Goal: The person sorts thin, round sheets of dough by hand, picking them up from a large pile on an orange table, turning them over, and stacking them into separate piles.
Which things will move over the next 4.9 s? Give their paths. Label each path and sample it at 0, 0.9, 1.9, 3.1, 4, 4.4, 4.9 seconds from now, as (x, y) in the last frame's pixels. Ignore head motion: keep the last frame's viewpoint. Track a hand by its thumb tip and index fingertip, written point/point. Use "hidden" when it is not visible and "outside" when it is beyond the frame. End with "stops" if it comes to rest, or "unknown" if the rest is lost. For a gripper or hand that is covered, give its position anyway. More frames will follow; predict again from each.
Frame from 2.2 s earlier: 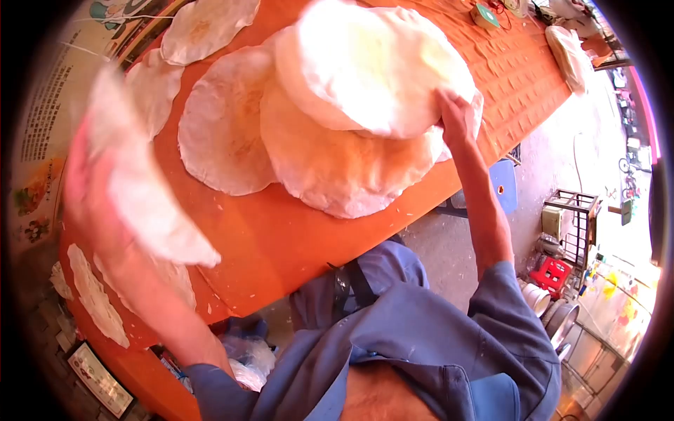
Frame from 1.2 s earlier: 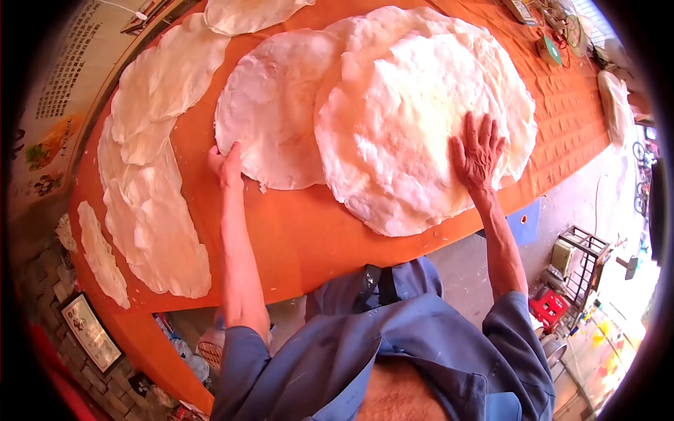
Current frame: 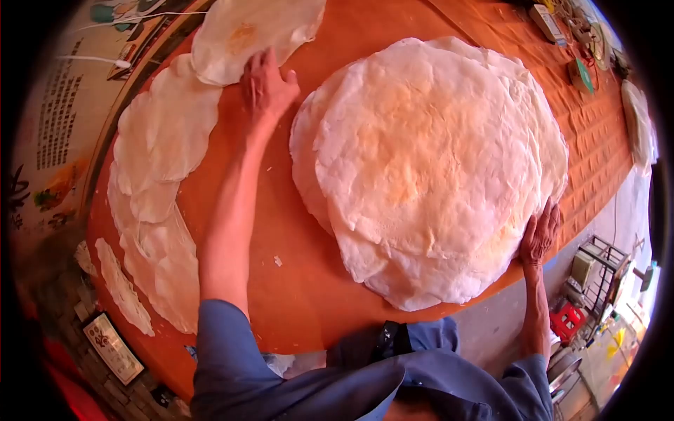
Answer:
thin round dough sheet: (163, 263) (163, 263) (163, 263) (163, 263) (192, 306) (184, 318) (202, 317)
round dough sheet with brown spot: (253, 34) (434, 245) (411, 279) (522, 172) (409, 197) stops
thin round dough sheet: hidden hidden (360, 235) (289, 15) (176, 161) stops
left hand: (285, 64)/(273, 56) (412, 308)/(416, 305) (359, 293)/(362, 276) (493, 158)/(473, 148) (219, 309)/(209, 305) (188, 329)/(189, 328) (227, 326)/(229, 325)
right hand: (532, 215)/(549, 198) (493, 256)/(493, 232) (387, 311)/(392, 295) (470, 225)/(493, 185) (257, 322)/(263, 310) (189, 289)/(200, 291) (212, 293)/(220, 294)

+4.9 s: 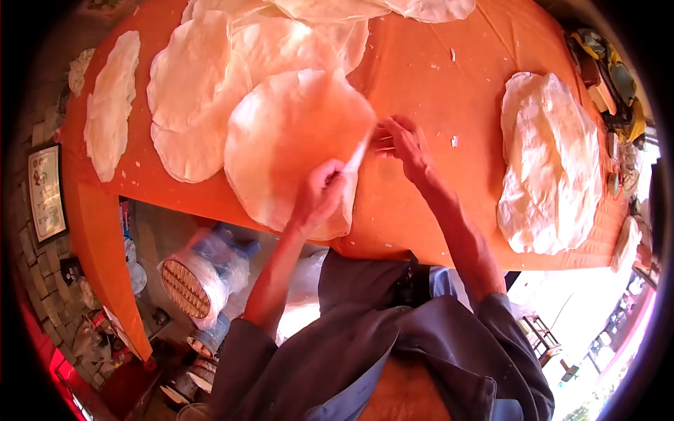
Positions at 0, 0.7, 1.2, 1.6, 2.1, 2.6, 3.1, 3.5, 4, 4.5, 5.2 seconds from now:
thin round dough sheet: (298, 147) (451, 117) (590, 110) (554, 166) (554, 166) (554, 166) (554, 166) (554, 166) hidden hidden hidden
thin round dough sheet: (290, 53) (290, 53) (290, 53) (337, 103) (376, 122) (436, 144) (440, 148) (464, 140) (585, 203) hidden hidden
thin round dough sheet: hidden hidden hidden hidden hidden hidden hidden (387, 163) (416, 142) (504, 139) (555, 173)
thin round dough sheet: (192, 74) (188, 77) (191, 91) (292, 176) (290, 177) (320, 165) stops
left hand: (341, 177)/(347, 176) (257, 83)/(229, 67) (189, 88)/(195, 70) (357, 213)/(364, 194) (340, 197)/(372, 202) (379, 165)/(393, 158) (392, 161)/(401, 160) (372, 164)/(377, 153) (355, 166)/(362, 150) (420, 159)/(424, 148) (245, 210)/(227, 206)
right hand: (385, 118)/(379, 129) (535, 109)/(527, 101) (565, 143)/(562, 131) (401, 124)/(378, 137) (426, 131)/(423, 130) (401, 200)/(415, 168) (411, 174)/(421, 163) (452, 160)/(452, 158) (586, 206)/(598, 203) (552, 152)/(547, 139) (379, 172)/(392, 156)

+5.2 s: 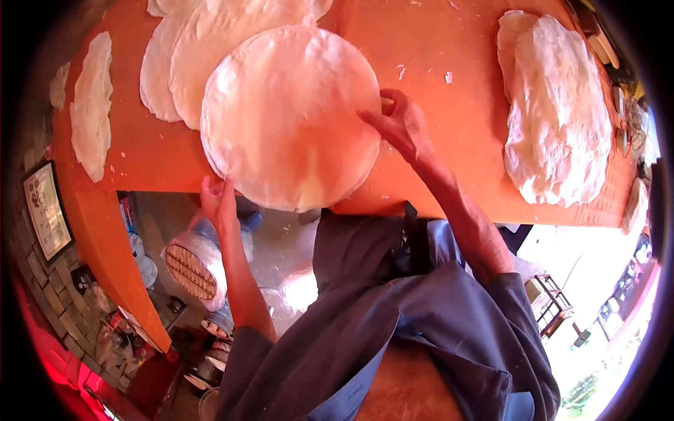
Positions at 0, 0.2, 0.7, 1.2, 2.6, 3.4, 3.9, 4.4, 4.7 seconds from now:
thin round dough sheet: (290, 116) (281, 118) (397, 98) (415, 96) (588, 84) (565, 101) stops
thin round dough sheet: (221, 47) (221, 47) (221, 47) (221, 47) (221, 47) (253, 60) (248, 63) (266, 50) (358, 59)
left hand: (228, 178)/(211, 177) (236, 175)/(230, 168) (353, 147)/(358, 131) (345, 133)/(339, 120) (326, 73)/(310, 51) (301, 80)/(297, 81) (217, 131)/(215, 132) (228, 127)/(241, 125) (260, 105)/(266, 101)
right hand: (362, 113)/(378, 97) (346, 120)/(356, 122) (438, 138)/(450, 107) (398, 130)/(398, 129) (609, 141)/(605, 145) (334, 42)/(329, 61) (304, 33)/(322, 44) (328, 37)/(329, 45) (445, 77)/(441, 86)

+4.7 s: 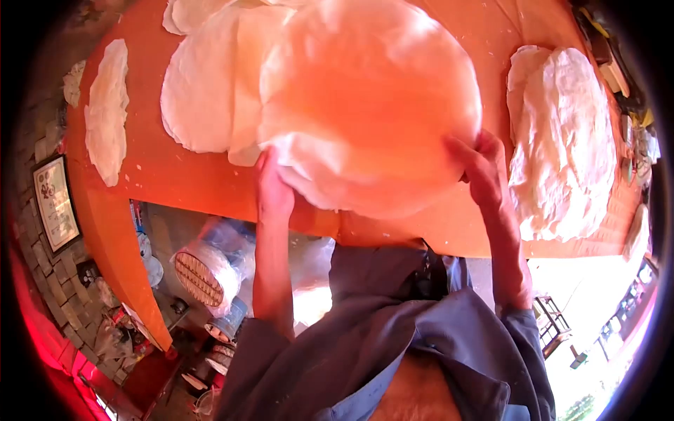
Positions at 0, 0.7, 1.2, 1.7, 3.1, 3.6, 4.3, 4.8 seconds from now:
thin round dough sheet: (369, 105) (468, 117) (590, 186) hidden hidden hidden hidden hidden
thin round dough sheet: hidden (367, 118) (446, 125) (580, 152) hidden hidden hidden hidden
thin round dough sheet: hidden hidden hidden (441, 122) (587, 147) (587, 147) (587, 147) hidden
thin round dough sheet: (216, 89) (216, 89) (216, 89) (216, 89) (263, 73) (264, 87) (418, 74) (584, 100)
thin round dough sheet: hidden hidden hidden hidden (188, 82) (188, 82) (188, 82) (215, 75)
left hand: (275, 146)/(280, 141) (312, 137)/(316, 134) (392, 140)/(397, 128) (337, 108)/(344, 100) (291, 118)/(285, 108) (192, 127)/(196, 118) (310, 181)/(306, 172) (260, 111)/(255, 98)
right hand: (448, 139)/(444, 143) (517, 128)/(506, 119) (575, 188)/(574, 167) (625, 178)/(623, 167) (537, 170)/(539, 154) (374, 139)/(373, 131) (494, 67)/(489, 50) (585, 166)/(583, 146)

